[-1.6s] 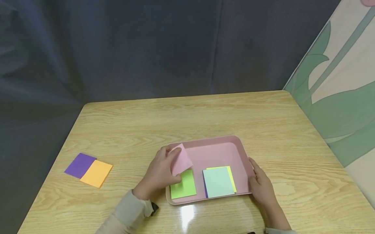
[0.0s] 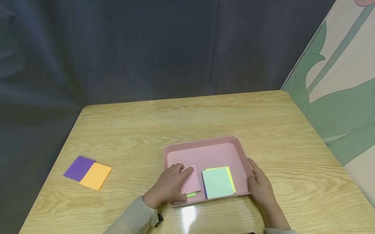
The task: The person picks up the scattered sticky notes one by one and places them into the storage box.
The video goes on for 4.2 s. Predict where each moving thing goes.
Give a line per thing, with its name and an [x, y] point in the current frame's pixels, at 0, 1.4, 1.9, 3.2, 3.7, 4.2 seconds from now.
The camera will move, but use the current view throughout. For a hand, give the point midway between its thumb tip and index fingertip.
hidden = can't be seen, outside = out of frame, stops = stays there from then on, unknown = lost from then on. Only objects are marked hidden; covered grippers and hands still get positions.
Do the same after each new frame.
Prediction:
orange sticky note pad: [96, 176] [96, 176] [96, 176] [96, 176] [102, 172] [103, 173]
left hand: [193, 183] [190, 176] [169, 164] [115, 169] stops

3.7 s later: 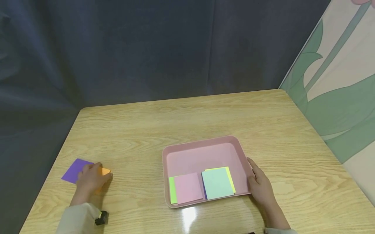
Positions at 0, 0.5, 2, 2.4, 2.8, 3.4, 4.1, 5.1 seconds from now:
orange sticky note pad: [101, 175] [102, 175] [113, 171] [132, 167] [153, 168] [178, 167] [188, 177] [193, 186]
left hand: [111, 169] [113, 168] [123, 165] [143, 162] [165, 164] [189, 167] [199, 179] [205, 189]

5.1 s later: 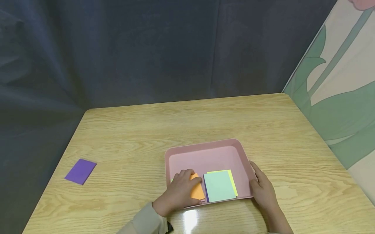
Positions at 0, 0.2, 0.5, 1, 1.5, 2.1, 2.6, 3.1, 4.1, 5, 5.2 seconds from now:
left hand: [207, 192] [207, 191] [207, 191] [206, 191] [205, 190] [194, 177] [175, 166] [155, 163] [122, 162] [102, 163] [99, 164]

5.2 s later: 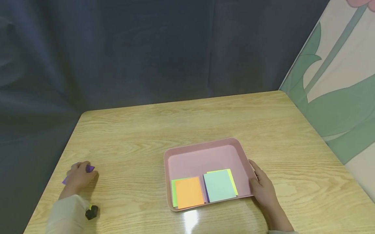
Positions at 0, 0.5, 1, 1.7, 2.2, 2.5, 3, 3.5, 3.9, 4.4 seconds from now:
purple sticky note pad: [80, 174] [82, 172] [87, 174] [117, 163] [145, 159] [162, 156] [182, 163] [192, 169] [194, 172] [196, 178]
left hand: [97, 167] [92, 166] [95, 168] [125, 156] [156, 153] [172, 155] [194, 164] [204, 171] [205, 175] [207, 181]

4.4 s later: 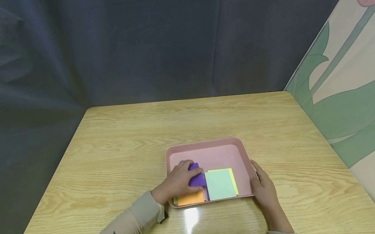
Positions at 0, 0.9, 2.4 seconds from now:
purple sticky note pad: [196, 175] [196, 182] [196, 188]
left hand: [207, 179] [208, 187] [208, 191]

